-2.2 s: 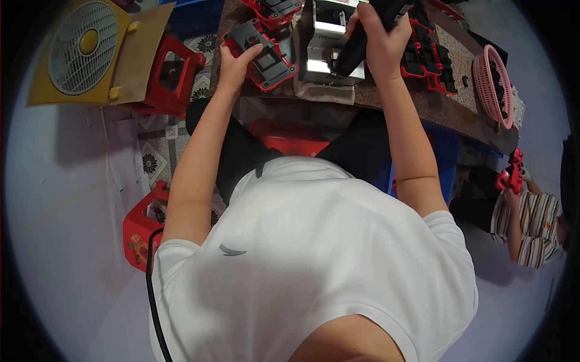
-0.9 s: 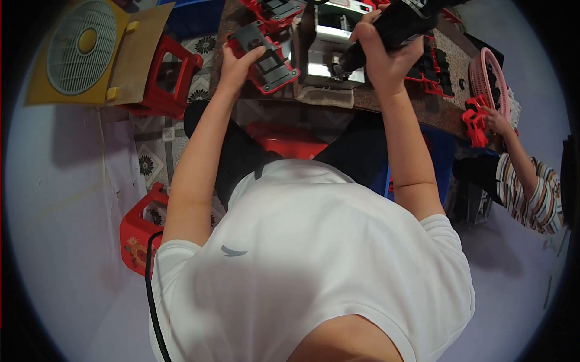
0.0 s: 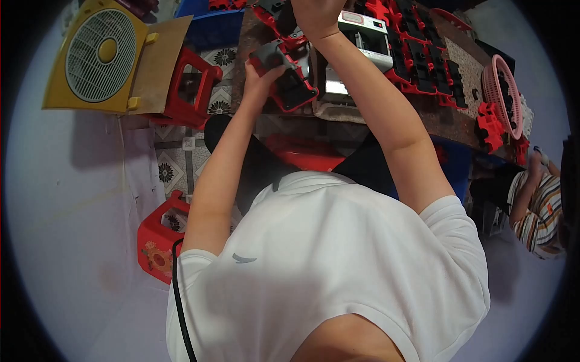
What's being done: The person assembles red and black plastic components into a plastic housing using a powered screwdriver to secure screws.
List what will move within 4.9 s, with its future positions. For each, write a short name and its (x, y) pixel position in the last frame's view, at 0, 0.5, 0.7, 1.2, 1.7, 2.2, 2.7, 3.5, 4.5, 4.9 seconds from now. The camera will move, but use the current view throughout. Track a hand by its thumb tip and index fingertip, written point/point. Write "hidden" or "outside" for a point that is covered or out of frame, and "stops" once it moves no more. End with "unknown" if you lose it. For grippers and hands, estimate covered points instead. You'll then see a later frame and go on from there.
black electric screwdriver: (292, 14) (275, 14) (274, 15) (390, 38) (376, 51) (245, 27) (232, 25) (427, 45) (401, 91) (372, 77)
red and black toy car body: (284, 77) (285, 77) (285, 78) (282, 76) (280, 76) (289, 76) (288, 79) (273, 82) (251, 32) outside
red and black toy car body: (276, 22) (276, 22) (276, 22) (276, 22) (276, 22) (276, 22) (276, 22) (276, 22) (276, 22) outside
left hand: (282, 67)/(264, 55) (284, 67)/(264, 54) (284, 68)/(264, 55) (281, 66)/(263, 56) (280, 67)/(263, 57) (286, 66)/(266, 55) (287, 67)/(264, 55) (262, 70)/(269, 65) (227, 16)/(245, 16) (337, 44)/(340, 45)
right hand: outside outside outside (365, 30)/(378, 21) (368, 14)/(376, 16) outside outside (423, 26)/(425, 15) (384, 93)/(394, 79) (358, 93)/(369, 75)

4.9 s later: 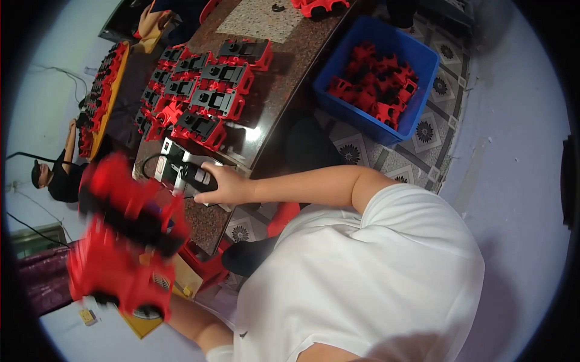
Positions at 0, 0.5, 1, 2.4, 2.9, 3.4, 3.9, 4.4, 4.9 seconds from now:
black electric screwdriver: (197, 177) (211, 186) (227, 194) (171, 160) (179, 171) (175, 172) (171, 173) (148, 220) (149, 228)
red and black toy car body: (121, 270) (395, 72) hidden hidden hidden hidden hidden hidden hidden
red and black toy car body: (227, 76) (227, 76) (227, 76) (169, 227) (167, 231) (163, 221) (186, 219) (199, 217) (199, 217)
red and black toy car body: (245, 52) (245, 52) (253, 48) (172, 204) (171, 216) (168, 201) stops
left hand: (168, 200)/(179, 181) (318, 53)/(303, 36) (267, 65)/(253, 56) (196, 209)/(183, 201) (195, 217)/(177, 212) (181, 203)/(165, 200) (176, 219)/(176, 220) (189, 217)/(188, 220) (192, 216)/(186, 220)
right hand: (199, 201)/(200, 173) (222, 212)/(213, 193) (226, 211)/(215, 186) (161, 174)/(158, 156) (172, 185)/(166, 166) (171, 189)/(165, 170) (170, 196)/(163, 174) (140, 224)/(144, 213) (144, 239)/(148, 227)

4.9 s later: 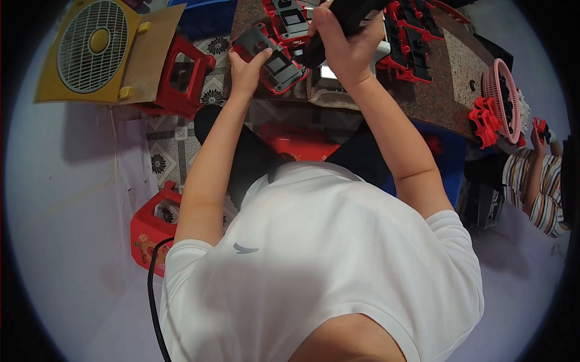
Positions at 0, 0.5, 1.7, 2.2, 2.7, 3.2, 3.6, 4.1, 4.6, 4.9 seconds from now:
black electric screwdriver: (343, 20) (374, 30) (335, 34) (299, 30) (400, 47) (330, 7) outside outside (383, 22) (393, 39)
left hand: (268, 51)/(246, 43) (267, 51)/(244, 44) (272, 50)/(252, 43) (272, 49)/(250, 41) (269, 49)/(253, 42) stops
right hand: (315, 9)/(334, 15) (372, 3)/(368, 5) (287, 33)/(308, 19) (258, 42)/(279, 9) (375, 39)/(389, 26) outside outside outside (354, 15)/(366, 2) (371, 25)/(378, 19)

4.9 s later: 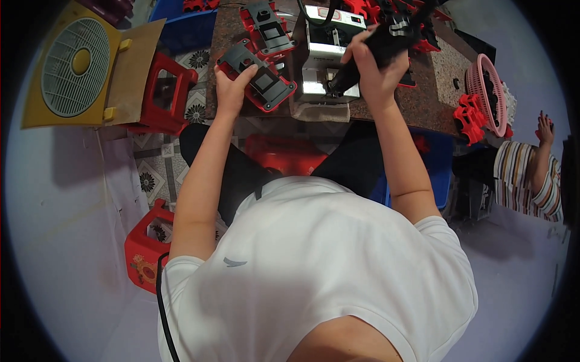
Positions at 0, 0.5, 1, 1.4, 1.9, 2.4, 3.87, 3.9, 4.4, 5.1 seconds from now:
black electric screwdriver: (376, 52) (232, 25) (197, 28) (210, 3) (432, 75) (395, 72) (326, 37) (325, 36) (306, 37) (383, 61)
red and black toy car body: (256, 77) (259, 79) (255, 80) (255, 76) (261, 34) stops
red and black toy car body: (267, 29) hidden hidden hidden (270, 24) (257, 76) (244, 80) stops
left hand: (252, 66)/(238, 58) (257, 65)/(234, 57) (258, 68)/(233, 58) (259, 67)/(235, 57) (272, 12)/(241, 10) (216, 55)/(228, 47) (244, 69)/(225, 62) stops
right hand: (354, 39)/(361, 32) outside (171, 0)/outside outside (423, 62)/(434, 40) (376, 62)/(395, 48) (306, 29)/(318, 36) (301, 24)/(316, 33) (274, 35)/(291, 24) (361, 53)/(373, 40)

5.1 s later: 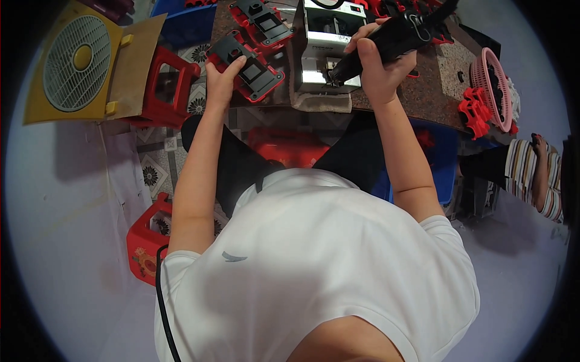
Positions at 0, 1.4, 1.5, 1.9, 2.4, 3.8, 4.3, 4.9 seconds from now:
black electric screwdriver: (382, 45) (353, 31) (379, 31) (368, 38) outside (380, 37) (297, 4) (202, 2)
left hand: (244, 56)/(226, 52) (248, 56)/(229, 51) (245, 56)/(227, 51) (245, 56)/(225, 52) (250, 56)/(229, 49) (249, 56)/(228, 51) (249, 56)/(229, 51) (255, 57)/(231, 49)
right hand: (359, 37)/(371, 24) (318, 19)/(331, 17) (348, 23)/(361, 15) (343, 25)/(358, 19) outside (353, 30)/(364, 19) outside outside

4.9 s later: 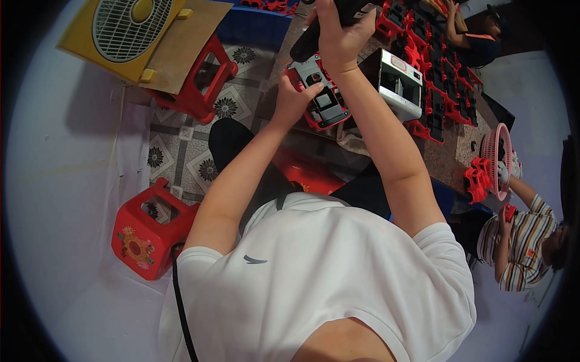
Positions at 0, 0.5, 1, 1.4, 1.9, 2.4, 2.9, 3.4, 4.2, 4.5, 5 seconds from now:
black electric screwdriver: (326, 25) (319, 23) (331, 5) (423, 103) (425, 120) (408, 99) (411, 102) (441, 140) (431, 177) (433, 171) (430, 169)
red and black toy car body: (319, 92) (317, 92) (314, 93) (317, 92) (317, 90) (317, 90) (317, 90) (317, 90) (296, 80) (355, 63) (357, 75)
left hand: (320, 85)/(297, 67) (321, 87)/(301, 69) (320, 85)/(299, 64) (302, 68)/(272, 60) outside outside outside (263, 59)/(257, 61) (279, 63)/(287, 64) (327, 44)/(338, 50) (334, 60)/(336, 67)
right hand: outside outside outside (418, 88)/(424, 77) (433, 113)/(430, 95) (415, 86)/(416, 81) (416, 91)/(415, 87) (446, 140)/(439, 120) (431, 167)/(437, 153) (431, 161)/(437, 147) (420, 162)/(430, 151)

